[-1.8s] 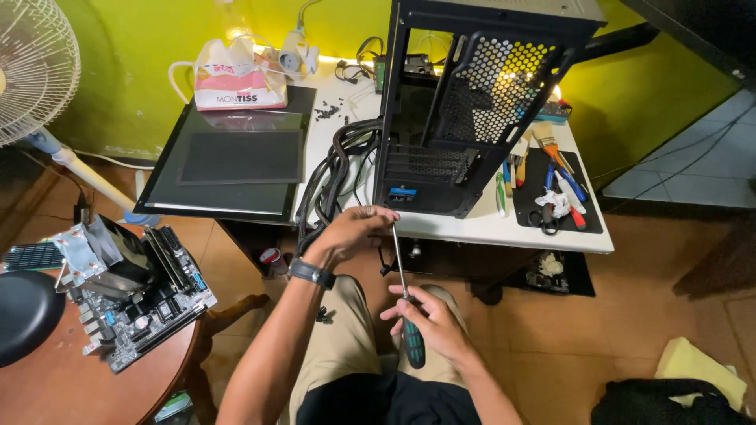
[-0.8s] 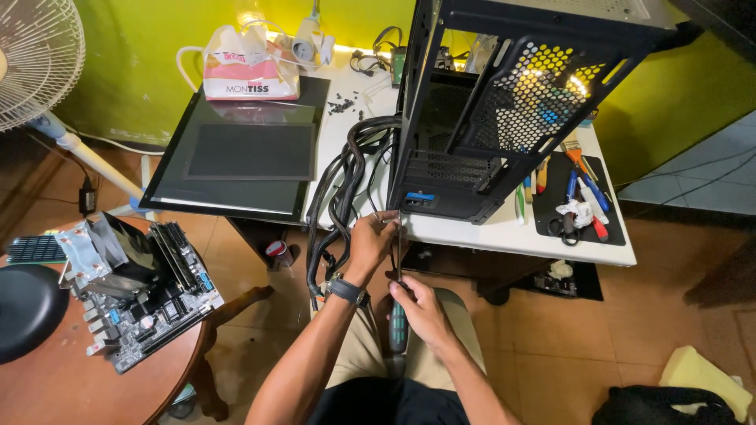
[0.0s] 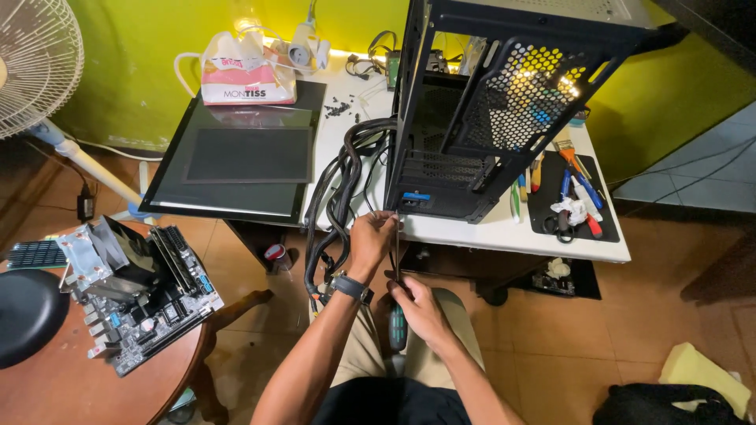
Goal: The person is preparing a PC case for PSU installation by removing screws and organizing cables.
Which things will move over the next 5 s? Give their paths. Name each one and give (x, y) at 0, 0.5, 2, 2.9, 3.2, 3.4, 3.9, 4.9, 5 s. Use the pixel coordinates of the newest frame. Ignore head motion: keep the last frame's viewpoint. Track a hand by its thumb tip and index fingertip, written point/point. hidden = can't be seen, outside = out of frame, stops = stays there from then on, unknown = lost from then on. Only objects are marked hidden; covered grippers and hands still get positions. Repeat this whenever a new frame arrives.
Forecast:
left hand: (396, 218)/(396, 215) (396, 218)/(397, 219) (391, 248)/(396, 253) (403, 240)/(399, 247) (391, 246)/(397, 246) (395, 246)/(396, 247) (396, 247)/(402, 247) stops
right hand: (390, 285)/(387, 287) (388, 283)/(383, 282) (379, 301)/(374, 294) (378, 300)/(382, 299) (379, 298)/(376, 295) (377, 298)/(376, 299) (384, 291)/(374, 292) (391, 278)/(382, 283) (401, 275)/(380, 281)

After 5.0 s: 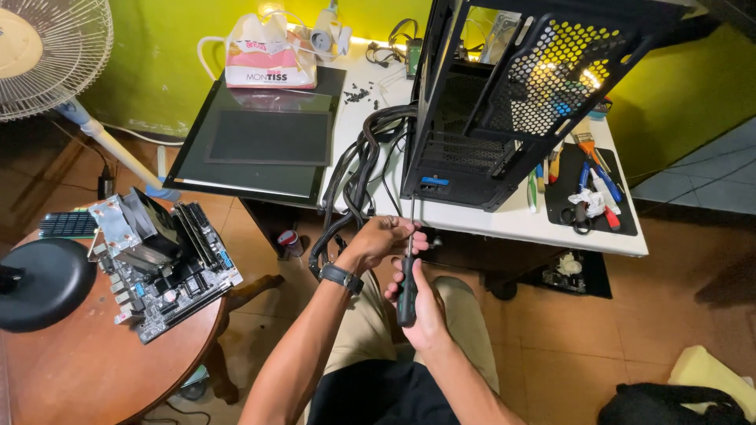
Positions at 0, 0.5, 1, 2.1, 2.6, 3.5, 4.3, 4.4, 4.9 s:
green-handled screwdriver: (409, 263) (404, 263) (403, 263) (402, 259) (400, 259) (387, 259) (369, 152) stops
left hand: (414, 226)/(419, 228) (411, 226)/(414, 228) (395, 195)/(395, 181) (408, 198)/(408, 182) (405, 196)/(407, 179) (365, 150)/(382, 148) (350, 104)/(349, 96) (343, 100)/(350, 95) (355, 103)/(356, 91)
right hand: (415, 257)/(393, 263) (396, 268)/(397, 273) (400, 259)/(393, 263) (406, 251)/(410, 236) (403, 253)/(408, 235) (387, 262)/(389, 240) (367, 152)/(364, 145) stops

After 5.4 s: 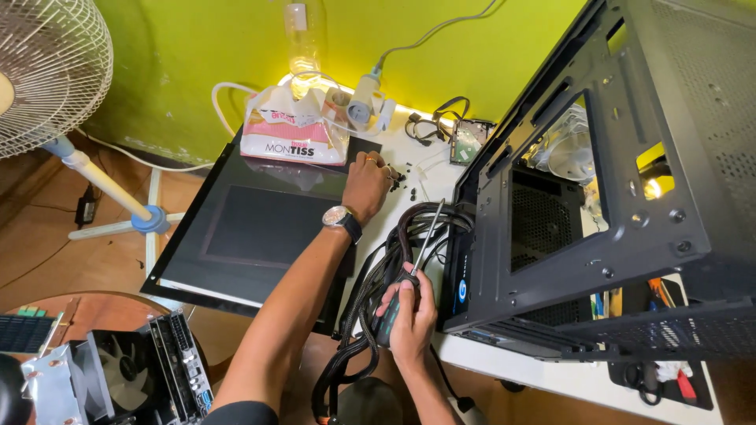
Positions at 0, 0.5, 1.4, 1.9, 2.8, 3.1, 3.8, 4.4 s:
green-handled screwdriver: (411, 277) (411, 277) (424, 372) outside outside outside outside outside
small screw: hidden hidden (421, 280) (476, 382) (537, 384) (547, 377) (568, 362) (567, 359)
left hand: (391, 178)/(389, 177) (393, 169)/(396, 171) (415, 289)/(417, 275) (472, 383)/(478, 376) (538, 374)/(536, 388) (546, 372)/(551, 386) (566, 362)/(566, 362) (566, 358)/(564, 363)
right hand: (409, 283)/(401, 266) (408, 282)/(402, 264) (417, 401)/(415, 370) outside outside outside outside outside

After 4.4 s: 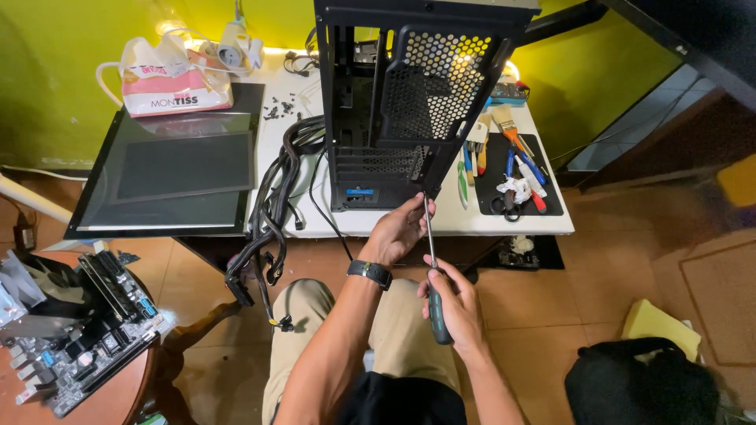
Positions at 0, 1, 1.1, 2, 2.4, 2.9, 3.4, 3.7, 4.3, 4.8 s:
left hand: (423, 194)/(425, 200) (430, 212)/(434, 216) (428, 223)/(444, 217) (424, 224)/(439, 215) (432, 216)/(435, 215) (423, 232)/(435, 222) (428, 226)/(430, 222) (429, 228)/(433, 225) (433, 228)/(438, 228) (435, 222)/(435, 227)
right hand: (431, 271)/(423, 257) (423, 285)/(417, 267) (429, 282)/(415, 265) (427, 272)/(418, 259) (425, 275)/(419, 265) (421, 272)/(415, 262) (416, 275)/(413, 265) (418, 273)/(412, 265) (420, 273)/(416, 266) (427, 273)/(419, 279)

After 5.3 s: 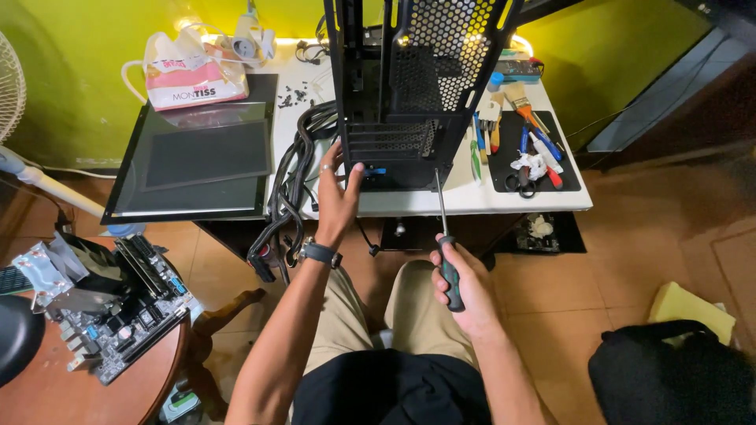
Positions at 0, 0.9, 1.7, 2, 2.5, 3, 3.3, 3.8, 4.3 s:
left hand: (359, 166)/(337, 141) (351, 176)/(353, 168) stops
right hand: (445, 245)/(436, 236) (442, 241)/(443, 217) (443, 241)/(444, 217) stops

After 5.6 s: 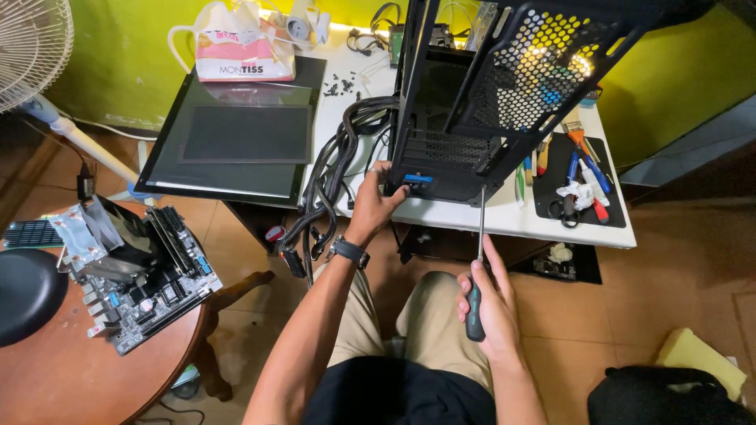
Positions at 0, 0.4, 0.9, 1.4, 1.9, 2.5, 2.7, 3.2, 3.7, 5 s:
green-handled screwdriver: (478, 264) (479, 264) (480, 263) (483, 263) (447, 286) (422, 270) (506, 282) (566, 159) (554, 149) hidden
black PC case: (494, 92) (494, 92) (494, 92) (494, 92) (494, 92) (494, 92) (494, 92) (494, 92) (494, 92) (519, 78)
left hand: (405, 185)/(398, 171) (406, 186)/(397, 172) (407, 184)/(397, 169) (408, 184)/(399, 171) (405, 185)/(393, 170) (388, 203)/(393, 209) (400, 188)/(404, 191) (395, 182)/(392, 165) (395, 181)/(396, 168) (361, 169)/(346, 143)
right hand: (476, 265)/(484, 235) (475, 264)/(484, 234) (477, 263)/(485, 234) (483, 258)/(486, 230) (447, 285)/(450, 256) (426, 300)/(428, 278) (501, 302)/(516, 293) (556, 168)/(570, 161) (548, 159)/(555, 149) (540, 186)/(545, 175)

